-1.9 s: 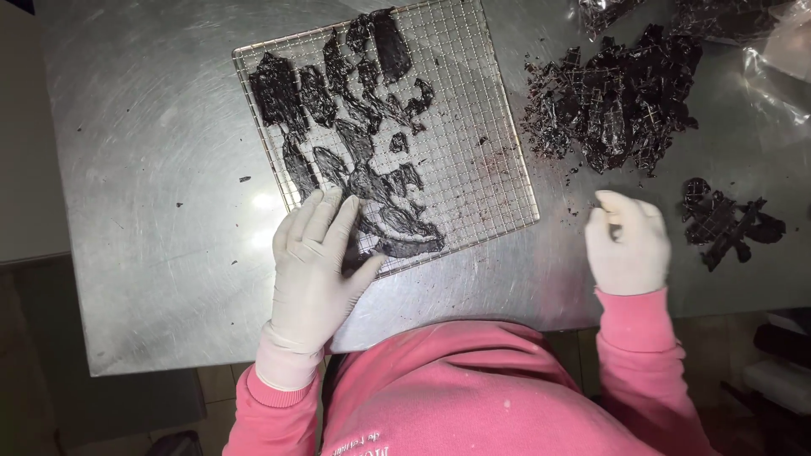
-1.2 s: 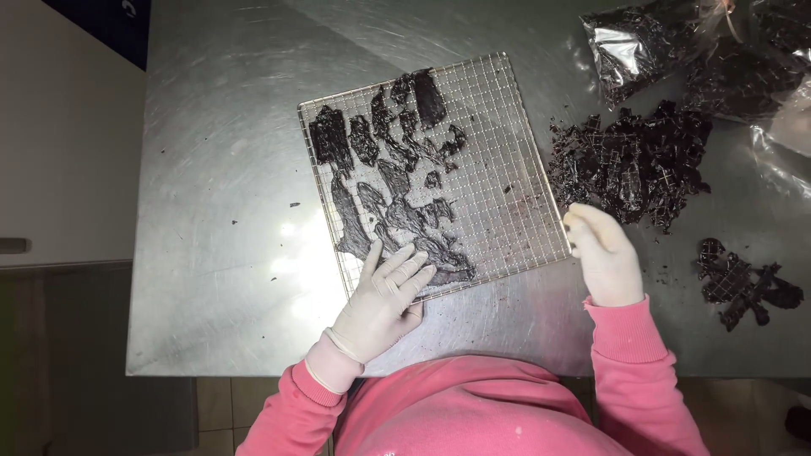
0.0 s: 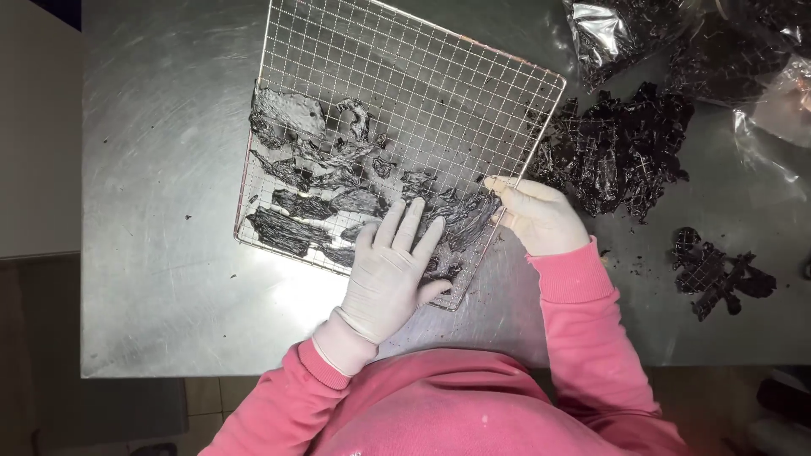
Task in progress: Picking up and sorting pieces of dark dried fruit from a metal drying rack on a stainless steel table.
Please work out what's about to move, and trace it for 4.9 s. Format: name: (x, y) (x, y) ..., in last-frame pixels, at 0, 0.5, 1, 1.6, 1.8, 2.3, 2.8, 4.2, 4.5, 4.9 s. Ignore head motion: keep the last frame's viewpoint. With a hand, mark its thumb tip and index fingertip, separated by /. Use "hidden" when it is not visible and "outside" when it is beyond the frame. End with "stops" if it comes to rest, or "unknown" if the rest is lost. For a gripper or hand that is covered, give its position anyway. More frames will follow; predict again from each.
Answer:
square wire drying rack: (395, 152) (389, 154) (384, 171) (383, 170) (380, 171) (377, 173) (381, 175) (372, 174) stops
long dark dried fruit strip: (475, 219) (475, 219) (475, 219) (472, 204) (467, 205) (466, 203) (476, 207) (466, 199) stops
left hand: (446, 285)/(438, 219) (448, 289)/(436, 214) (452, 299)/(431, 213) (426, 297)/(457, 246) (429, 298)/(464, 256) stops
right hand: (511, 190)/(493, 181) (501, 190)/(487, 176) (497, 189)/(485, 164) (503, 180)/(486, 169) (497, 184)/(484, 176) (494, 185)/(481, 170) (511, 175)/(501, 168) (492, 181)/(476, 179) (486, 198)/(472, 192) (482, 199)/(469, 190)

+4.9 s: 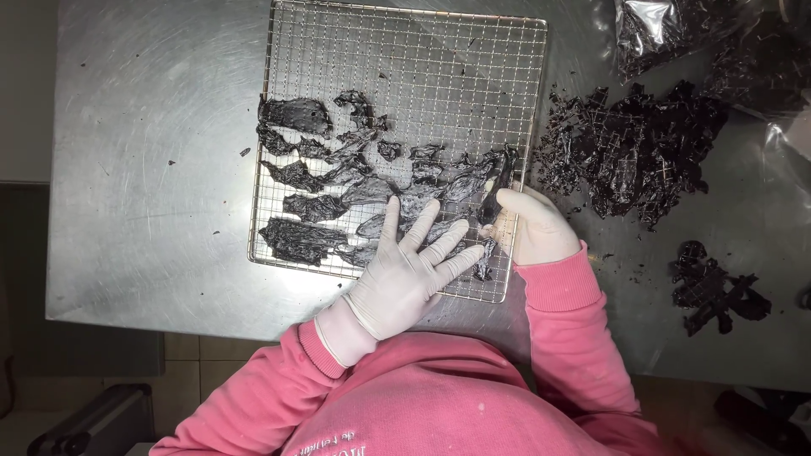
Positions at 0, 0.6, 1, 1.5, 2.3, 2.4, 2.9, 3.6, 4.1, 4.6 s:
square wire drying rack: (398, 149) (392, 151) (389, 165) (389, 165) (395, 172) (392, 172) (395, 166) (401, 166) stops
long dark dried fruit strip: (495, 190) (494, 192) (556, 193) (637, 162) stops
left hand: (440, 287)/(482, 252) (441, 280)/(477, 251) (433, 284)/(470, 253) (434, 289)/(471, 252) (437, 295)/(460, 248) (437, 296)/(461, 248) (439, 290)/(463, 242) stops
right hand: (505, 192)/(493, 180) (493, 203)/(535, 140) (572, 176)/(587, 154) (576, 199)/(573, 178) (501, 252)/(498, 244) (501, 250)/(495, 246) (497, 243)/(492, 238) (501, 245)/(490, 226) (501, 245)/(498, 239) (501, 246)/(494, 239)

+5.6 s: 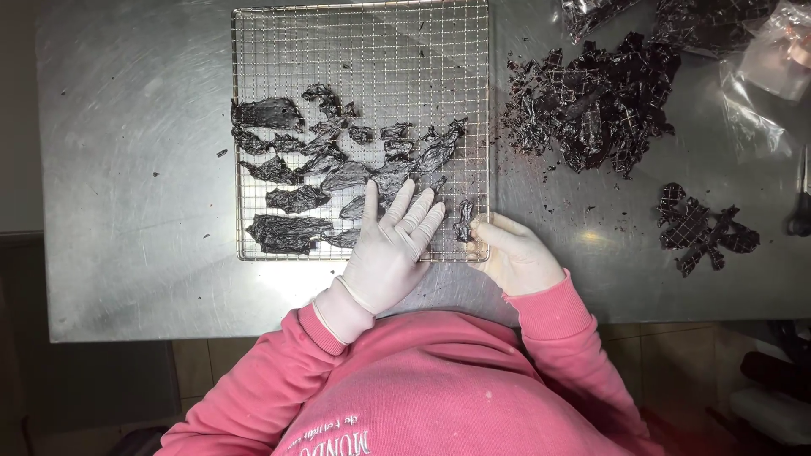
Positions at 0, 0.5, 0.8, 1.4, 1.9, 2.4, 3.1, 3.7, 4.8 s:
left hand: (424, 260)/(439, 206) (425, 258)/(440, 207) (427, 259)/(440, 206) (427, 259)/(441, 206) (427, 262)/(441, 206) (428, 262)/(441, 207) (428, 262)/(442, 209) (430, 260)/(442, 208) (416, 269)/(422, 207)
right hand: (484, 226)/(474, 219) (476, 228)/(472, 224) (478, 227)/(471, 219) (475, 226)/(468, 220) (478, 224)/(468, 217) (479, 223)/(467, 217) (462, 250)/(470, 222) (592, 97)/(599, 94) (684, 142)/(688, 120)

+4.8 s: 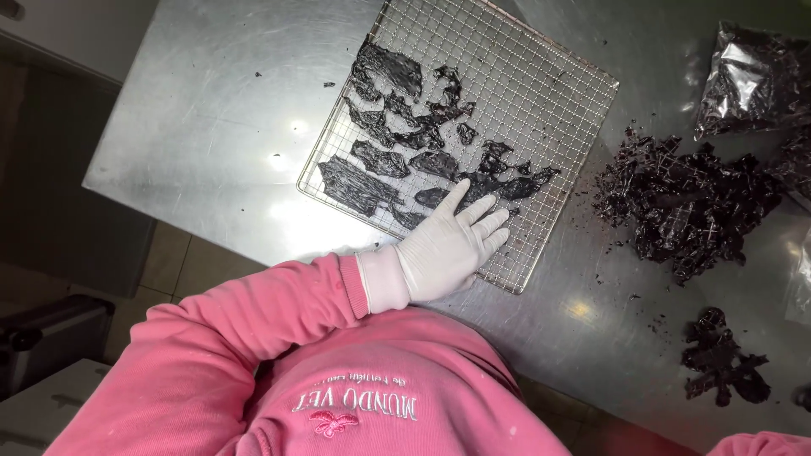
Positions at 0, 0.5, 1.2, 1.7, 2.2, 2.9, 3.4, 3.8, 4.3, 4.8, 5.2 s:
square wire drying rack: (459, 137) (467, 133) (475, 131) (474, 141) (472, 141) (467, 146) (470, 148) (466, 144) (464, 146) (472, 151) (476, 158)
tapered dark dried fruit strip: (525, 186) (525, 186) (525, 186) (525, 186) (525, 186) (525, 186) (525, 186) (525, 186) (525, 186) (551, 200) (552, 201)
left hand: (467, 276)/(504, 225) (538, 169)/(544, 162) (542, 197)/(562, 164) (531, 216)/(585, 120) (531, 226)/(578, 145) (536, 225)/(575, 151) (541, 226)/(578, 149) (536, 227)/(571, 150) (536, 230)/(570, 152) (447, 295)/(518, 213) (463, 281)/(526, 249)
right hand: (739, 288)/(752, 271) outside (739, 276)/(748, 239) (581, 201)/(585, 176) (575, 200)/(581, 180) (587, 195)/(595, 171) (586, 196)/(598, 173) (579, 195)/(585, 185) (574, 200)/(578, 195) (593, 200)/(591, 187) (583, 206)/(586, 194)

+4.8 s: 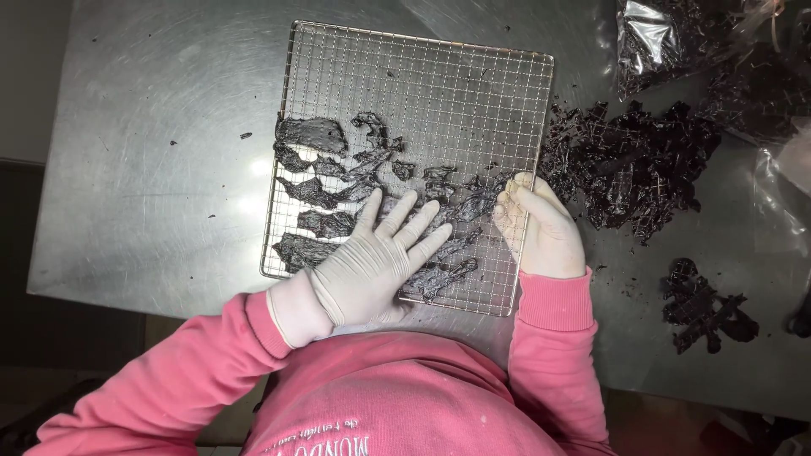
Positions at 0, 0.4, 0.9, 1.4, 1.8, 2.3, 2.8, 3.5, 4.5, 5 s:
left hand: (406, 318)/(451, 222) (419, 299)/(467, 255) (419, 301)/(468, 257) (421, 301)/(471, 260) stops
right hand: (522, 190)/(518, 179) (516, 198)/(516, 186) (510, 200)/(511, 193) (512, 199)/(512, 190) (510, 203)/(512, 194) (515, 199)/(511, 197) (514, 202)/(512, 197) (519, 202)/(514, 193) (516, 202)/(513, 195) (518, 199)/(505, 205)

